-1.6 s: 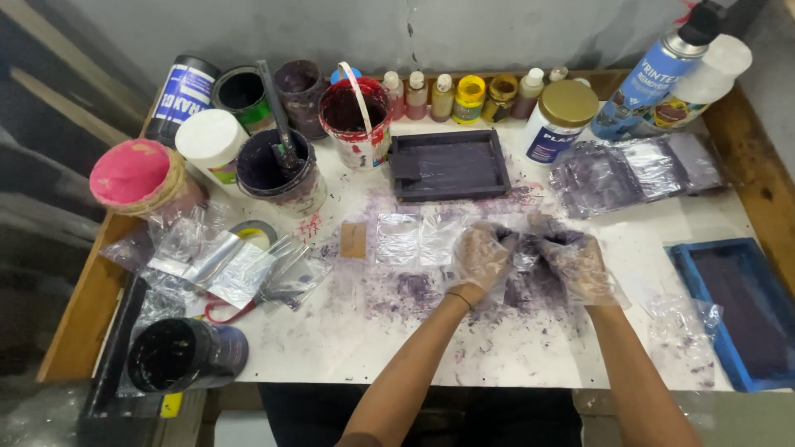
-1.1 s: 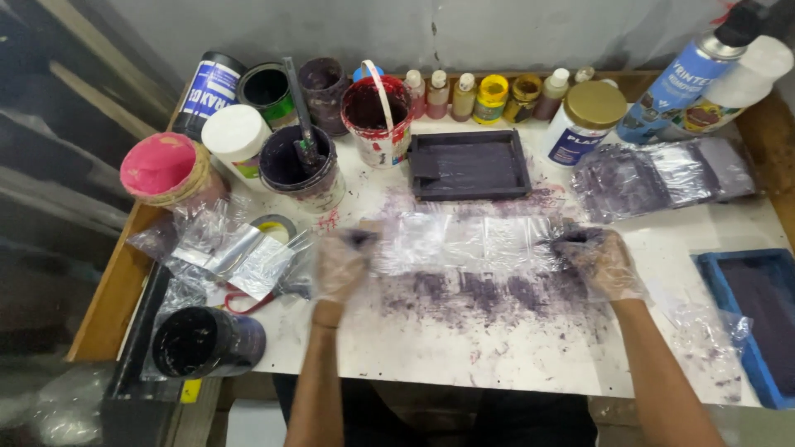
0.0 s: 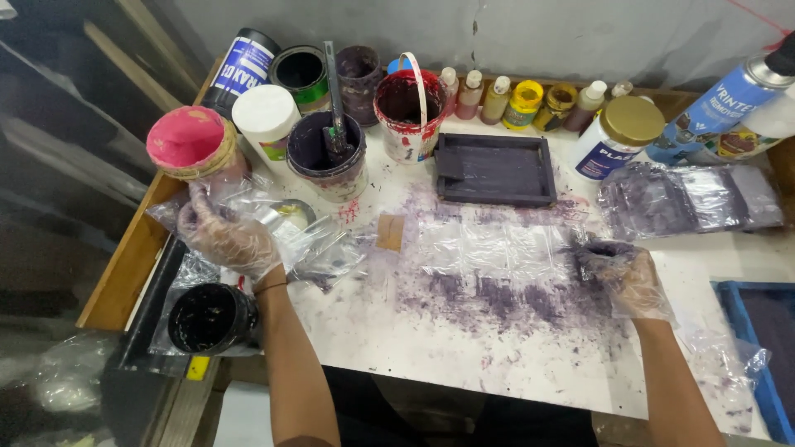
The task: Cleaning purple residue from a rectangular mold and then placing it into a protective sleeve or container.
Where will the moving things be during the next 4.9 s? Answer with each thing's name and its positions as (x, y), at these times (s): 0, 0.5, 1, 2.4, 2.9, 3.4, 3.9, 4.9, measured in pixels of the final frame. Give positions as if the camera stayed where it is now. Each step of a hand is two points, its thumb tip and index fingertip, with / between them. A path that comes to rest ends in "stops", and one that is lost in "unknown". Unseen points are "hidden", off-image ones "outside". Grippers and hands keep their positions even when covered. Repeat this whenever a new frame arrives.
dark purple rectangular frame mold: (494, 170) (494, 170) (494, 170) (497, 185) (459, 234) (460, 227) (461, 233) (455, 228)
small purple-stained scraper: (451, 163) (451, 163) (451, 163) (451, 163) (451, 163) (451, 163) (452, 178) (473, 253)
clear plastic sleeve strip: (499, 251) (495, 247) (495, 244) (491, 246) (532, 222) stops
bunch of shiny clear plastic sleeves: (236, 211) (253, 228) stops
left hand: (223, 203)/(200, 187) (350, 203)/(343, 202) (430, 241)/(430, 236) (412, 218)/(383, 188) (409, 217)/(401, 196) (419, 217)/(410, 204) (429, 234)/(419, 199) (424, 240)/(420, 202)
right hand: (587, 255)/(588, 242) (559, 243)/(567, 239) (571, 238)/(566, 236) (544, 219)/(521, 207) (437, 314)/(428, 280) (436, 310)/(432, 275) (459, 200)/(450, 167) (468, 281)/(458, 256)

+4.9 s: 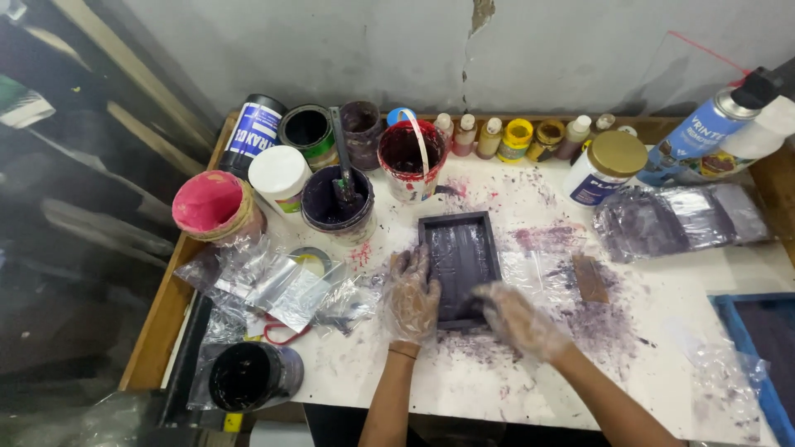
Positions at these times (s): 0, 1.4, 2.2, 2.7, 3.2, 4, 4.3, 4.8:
dark purple rectangular frame mold: (460, 269) (462, 274) (467, 272) (462, 274) (457, 275) (433, 286) (493, 291) (508, 287)
small purple-stained scraper: (479, 302) (462, 298) (458, 231) stops
clear plastic sleeve strip: (528, 276) (528, 276) (528, 276) (526, 286) (522, 288) (507, 287) (548, 293) (553, 283)
left hand: (432, 283)/(425, 248) (431, 284)/(425, 249) (432, 280)/(424, 249) (430, 273)/(426, 261) (428, 283)/(419, 274) (411, 297)/(401, 302) (461, 293)/(453, 295) (477, 297)/(467, 297)
right hand: (476, 317)/(465, 294) (484, 278)/(469, 266) (504, 227)/(505, 208) (563, 293)/(557, 265) (564, 297)/(567, 265) (577, 281)/(575, 264) (562, 289)/(558, 273) (567, 287)/(563, 270)

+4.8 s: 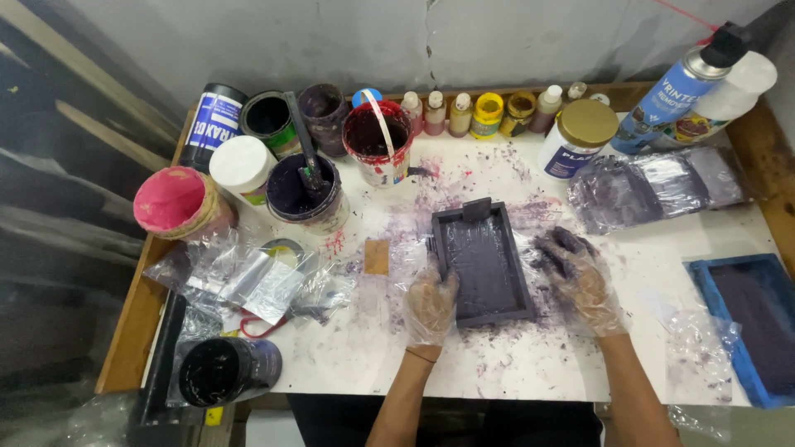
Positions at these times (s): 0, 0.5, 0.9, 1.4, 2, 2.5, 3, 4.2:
small purple-stained scraper: (477, 210) (477, 210) (475, 210) (472, 230) (495, 307) (472, 239) (474, 238) (494, 307)
clear plastic sleeve strip: (528, 258) (413, 254) stops
left hand: (449, 277)/(439, 278) (452, 281)/(441, 254) stops
right hand: (541, 262)/(537, 245) (532, 235)/(532, 210) (481, 217)/(477, 210) (478, 235)/(469, 227) (508, 316)/(495, 302) (477, 244)/(473, 230) (494, 249)/(488, 243) (515, 318)/(498, 300)

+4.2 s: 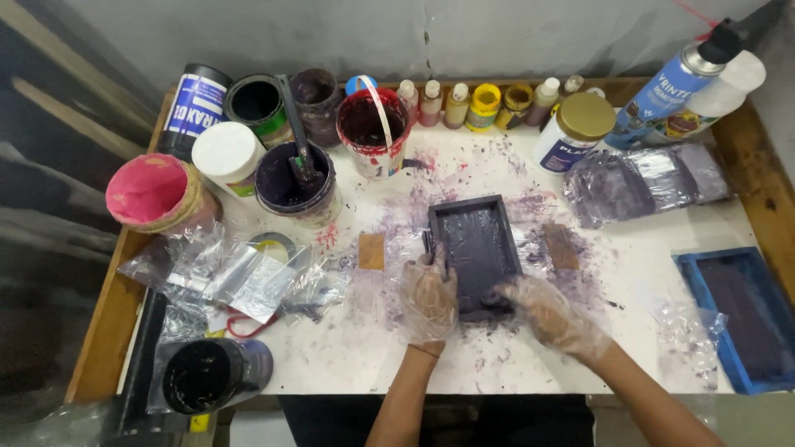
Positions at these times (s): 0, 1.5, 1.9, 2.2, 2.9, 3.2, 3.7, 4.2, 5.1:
dark purple rectangular frame mold: (477, 257) (559, 245) (531, 249) (481, 245) (474, 245) (482, 248) (477, 243) stops
small purple-stained scraper: (497, 299) (550, 186) (550, 186) (550, 186) (550, 186) (479, 190) (481, 244) (477, 237) (528, 194)
clear plastic sleeve strip: (407, 248) (462, 255) (459, 253) (428, 250) (420, 244) (420, 244) (420, 244) (420, 244) (425, 252)
left hand: (452, 273)/(444, 250) (414, 272)/(405, 240) (408, 268)/(405, 241) (409, 269)/(409, 245) (440, 275)/(437, 250) (461, 314)/(464, 285) (461, 309)/(464, 281) (464, 309)/(463, 279) (416, 272)/(409, 240)
right hand: (512, 309)/(495, 292) (590, 236)/(604, 206) (553, 235)/(568, 215) (507, 234)/(515, 211) (511, 235)/(506, 212) (486, 206)/(475, 182) (483, 256)/(477, 249) (489, 261)/(471, 247) (499, 235)/(514, 218)

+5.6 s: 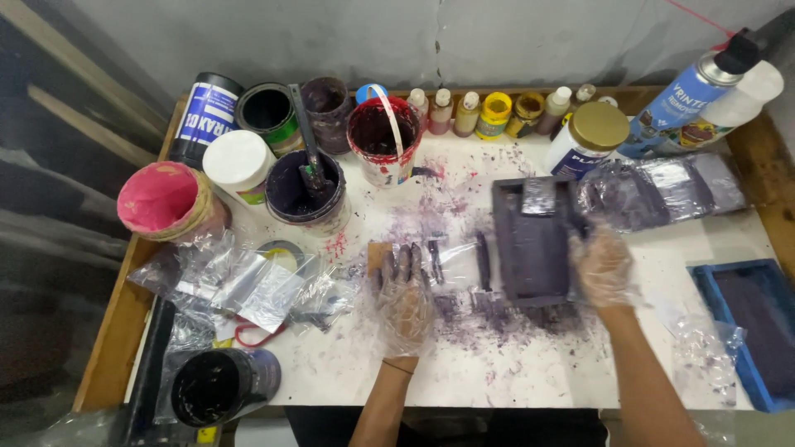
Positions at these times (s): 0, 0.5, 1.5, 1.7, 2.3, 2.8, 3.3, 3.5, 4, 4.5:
dark purple rectangular frame mold: (537, 241) (538, 263) (532, 260) (529, 262) (527, 258) (525, 262) (527, 260) (529, 261) (527, 258) (533, 263)
small purple-stained scraper: (538, 197) (538, 197) (538, 197) (537, 212) (531, 237) (566, 306) (525, 214) (527, 199) (538, 296) (522, 212)
left hand: (422, 282)/(416, 249) (418, 273)/(416, 244) (523, 305)/(496, 262) (534, 325)/(501, 268) (521, 322)/(499, 269) (526, 320)/(499, 270) (519, 322)/(501, 270) (519, 319)/(501, 269) (524, 321)/(498, 269) (517, 303)/(505, 273)
right hand: (568, 236)/(580, 230) (562, 255)/(573, 250) (535, 222)/(520, 194) (528, 227)/(508, 196) (550, 261)/(499, 237) (552, 301)/(537, 292) (518, 212)/(506, 210) (518, 201)/(511, 207) (559, 312)/(524, 293) (523, 219)/(511, 197)

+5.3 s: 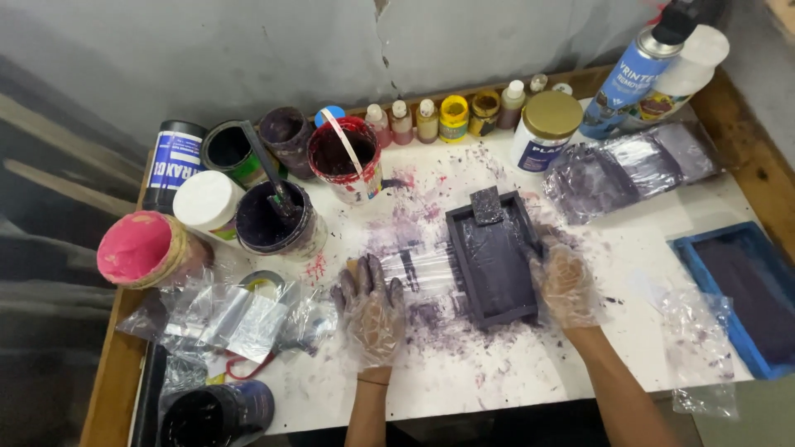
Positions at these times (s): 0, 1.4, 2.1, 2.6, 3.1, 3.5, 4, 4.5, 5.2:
dark purple rectangular frame mold: (497, 261) (445, 182) (456, 178) (456, 178) (457, 176) (465, 173) (458, 172) (467, 193) (445, 259)
clear plastic sleeve strip: (431, 268) (443, 261) (446, 269) (454, 284) (444, 283) (440, 286) (473, 268) (465, 270) (504, 268)
left hand: (400, 283)/(375, 256) (386, 280)/(375, 260) (381, 274)/(332, 252) (373, 273)/(340, 252) (452, 296)/(429, 269) (504, 295)/(507, 299) (560, 323)/(559, 264) (422, 286)/(420, 256) (373, 286)/(363, 267)
right hand: (525, 254)/(542, 243) (453, 159)/(454, 143) (463, 228)/(465, 237) (526, 219)/(514, 197) (514, 195)/(505, 186) (514, 208)/(517, 174) (504, 210)/(494, 172) (494, 240)/(491, 216) (448, 325)/(429, 296)

